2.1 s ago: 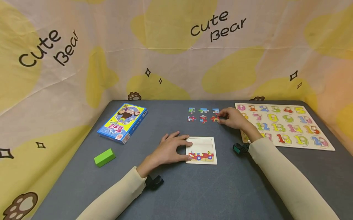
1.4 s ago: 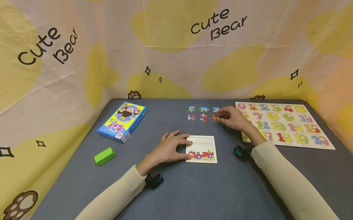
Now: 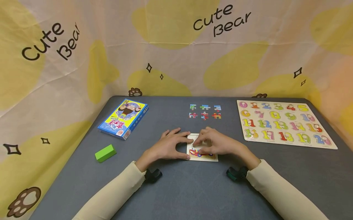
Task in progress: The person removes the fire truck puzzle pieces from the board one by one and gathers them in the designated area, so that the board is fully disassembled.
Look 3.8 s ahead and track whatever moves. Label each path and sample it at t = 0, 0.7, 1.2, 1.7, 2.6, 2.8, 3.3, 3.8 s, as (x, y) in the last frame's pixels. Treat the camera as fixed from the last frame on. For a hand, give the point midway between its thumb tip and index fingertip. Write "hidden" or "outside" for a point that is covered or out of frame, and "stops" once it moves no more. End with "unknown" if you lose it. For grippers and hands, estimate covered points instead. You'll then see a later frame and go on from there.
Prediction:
red and white striped puzzle piece: (194, 153) (194, 153) (194, 153) (194, 152) (194, 152) (194, 151) (195, 149) (199, 141)
right hand: (194, 150) (193, 153) (193, 152) (193, 151) (193, 154) (193, 154) (194, 151) (197, 142)

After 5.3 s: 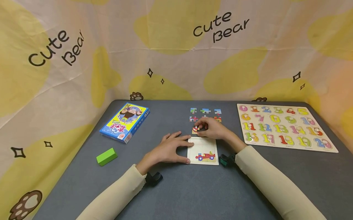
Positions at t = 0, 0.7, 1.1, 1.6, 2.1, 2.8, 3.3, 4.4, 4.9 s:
right hand: (194, 131) (195, 131) (194, 130) (194, 130) (195, 129) (204, 133) (206, 139) (200, 156) (201, 156)

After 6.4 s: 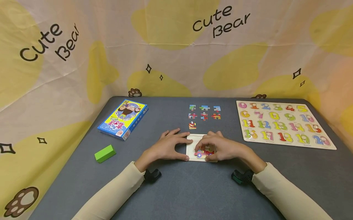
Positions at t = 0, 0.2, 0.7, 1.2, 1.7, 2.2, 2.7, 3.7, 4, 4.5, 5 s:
red puzzle piece with blue wheel: (201, 154) (201, 154) (200, 153) (202, 147) (207, 139) (207, 128) (206, 127) stops
right hand: (199, 157) (199, 157) (198, 155) (199, 148) (204, 139) (206, 129) (205, 128) stops

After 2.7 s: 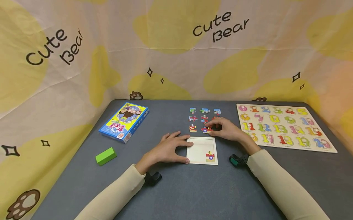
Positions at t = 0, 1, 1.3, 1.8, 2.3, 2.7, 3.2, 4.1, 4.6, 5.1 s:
right hand: (205, 131) (207, 129) (207, 129) (207, 129) (206, 128) (208, 129) (208, 140) (206, 158) stops

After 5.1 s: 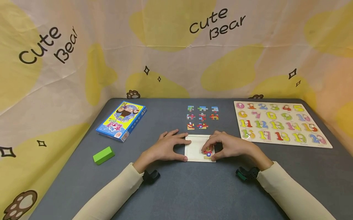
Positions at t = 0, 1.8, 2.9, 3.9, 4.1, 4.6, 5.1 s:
red and yellow puzzle piece with blue wheel: (208, 154) (207, 154) (206, 154) (206, 149) (208, 145) (217, 133) hidden
right hand: (204, 157) (203, 155) (204, 157) (203, 150) (205, 145) (214, 133) unknown

